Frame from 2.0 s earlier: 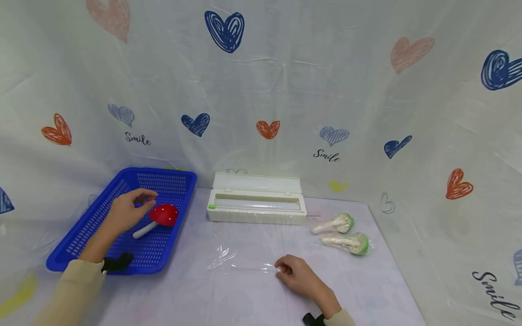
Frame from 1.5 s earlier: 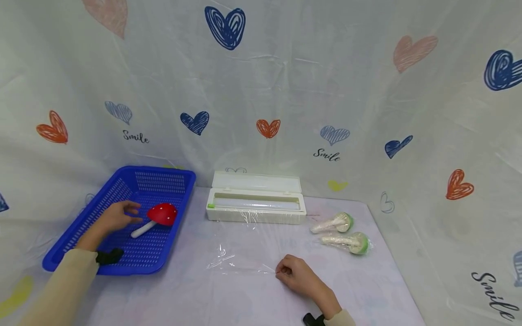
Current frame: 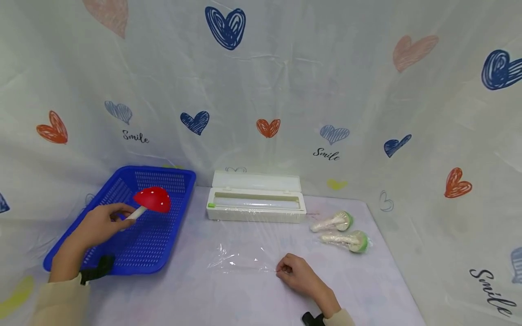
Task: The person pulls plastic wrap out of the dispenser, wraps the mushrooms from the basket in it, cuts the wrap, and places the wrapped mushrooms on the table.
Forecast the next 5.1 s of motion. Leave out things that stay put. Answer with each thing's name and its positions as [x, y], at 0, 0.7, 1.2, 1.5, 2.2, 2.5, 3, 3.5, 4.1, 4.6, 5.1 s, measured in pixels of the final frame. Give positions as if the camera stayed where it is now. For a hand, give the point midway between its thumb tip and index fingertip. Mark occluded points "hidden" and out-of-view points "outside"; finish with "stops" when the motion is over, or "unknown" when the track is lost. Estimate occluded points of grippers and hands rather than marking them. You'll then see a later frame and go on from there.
red-capped toy mushroom: [148, 203] [182, 201] [228, 214] [250, 231] [258, 244] [258, 246] [257, 242] [255, 228] [256, 226] [253, 232] [254, 227]
clear plastic wrap sheet: [245, 249] [244, 250] [243, 251] [246, 252] [249, 247] [250, 245] [251, 238] [251, 228] stops
left hand: [129, 220] [164, 214] [212, 222] [234, 237] [243, 247] [237, 254] [226, 268] [225, 235] [238, 233] [237, 240] [236, 238]
right hand: [275, 277] [274, 278] [273, 278] [275, 278] [275, 275] [278, 268] [277, 258] [276, 236] [269, 233] [275, 230] [270, 224]

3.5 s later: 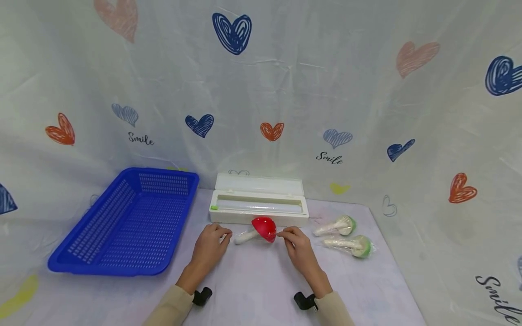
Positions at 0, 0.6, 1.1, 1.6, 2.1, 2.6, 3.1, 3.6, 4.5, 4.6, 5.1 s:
red-capped toy mushroom: [259, 231] [259, 229] [256, 235] [257, 230] [259, 222] [257, 219] [259, 215] [264, 212] [269, 207] [270, 208] [274, 208]
clear plastic wrap sheet: [254, 231] [257, 230] [256, 232] [257, 229] [257, 223] [257, 220] [257, 217] [263, 213] [268, 210] stops
left hand: [228, 237] [241, 236] [239, 242] [239, 240] [238, 231] [238, 229] [240, 230] [245, 226] [247, 221] stops
right hand: [279, 239] [272, 236] [278, 233] [273, 227] [269, 230] [270, 225] [268, 218] [274, 215] [281, 209] [281, 209] [285, 212]

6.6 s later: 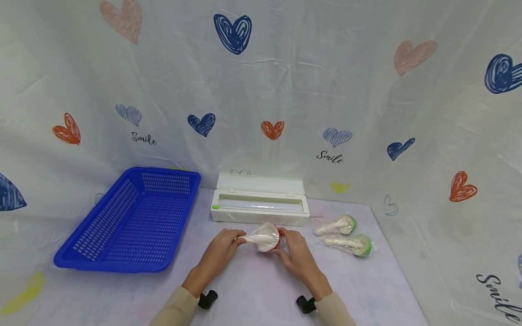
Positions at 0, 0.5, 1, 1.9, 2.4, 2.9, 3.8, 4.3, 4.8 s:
clear plastic wrap sheet: [261, 233] [258, 231] [251, 235] [238, 231] stops
green slide cutter of the dispenser: [215, 206] [215, 206] [215, 206] [215, 206] [215, 206] [213, 208] [225, 207] [235, 208] [250, 209]
left hand: [242, 241] [239, 237] [225, 224] [215, 206] [217, 206] stops
right hand: [273, 243] [270, 239] [275, 227] [249, 195] [221, 198] [209, 207] [220, 208] [230, 209] [245, 211]

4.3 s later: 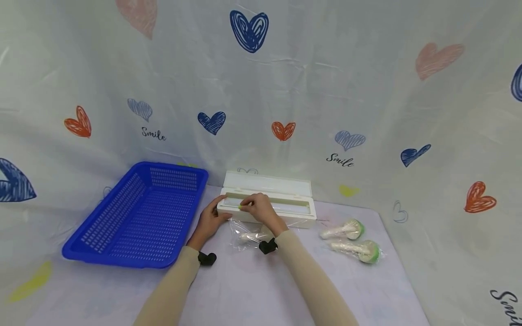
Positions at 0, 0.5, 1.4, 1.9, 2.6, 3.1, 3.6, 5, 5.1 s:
red-capped toy mushroom: [259, 235] [259, 235] [259, 235] [259, 235] [259, 235] [259, 235] [259, 235] [266, 243] [266, 245]
clear plastic wrap sheet: [249, 235] [249, 235] [249, 235] [249, 235] [249, 235] [249, 235] [249, 235] [265, 248] [265, 250]
green slide cutter of the dispenser: [242, 207] [256, 209] [274, 210] [288, 212] [294, 212] [297, 213] [313, 214] stops
left hand: [224, 205] [225, 206] [225, 206] [225, 206] [225, 206] [225, 206] [225, 206] [225, 217] [226, 221]
right hand: [236, 209] [251, 211] [271, 213] [284, 214] [291, 215] [296, 215] [310, 215] [273, 243] [273, 247]

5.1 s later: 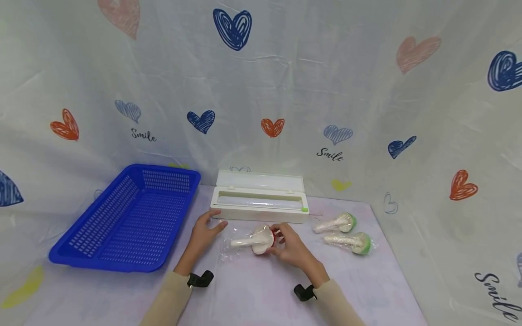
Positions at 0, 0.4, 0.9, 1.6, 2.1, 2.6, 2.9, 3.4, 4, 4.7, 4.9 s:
red-capped toy mushroom: [257, 240] [257, 247] [257, 250] [255, 248] [254, 250] [255, 247] [255, 248] [256, 247] [255, 246] [262, 247] [265, 246]
clear plastic wrap sheet: [250, 241] [249, 245] [253, 250] [252, 249] [252, 250] [253, 248] [252, 249] [254, 248] [254, 247] [260, 247] [262, 246]
left hand: [219, 219] [225, 227] [241, 253] [239, 250] [236, 253] [236, 255] [234, 256] [234, 255] [233, 252] [238, 244] [241, 243]
right hand: [266, 243] [266, 249] [265, 243] [269, 245] [270, 244] [271, 247] [271, 250] [271, 246] [271, 246] [278, 243] [282, 243]

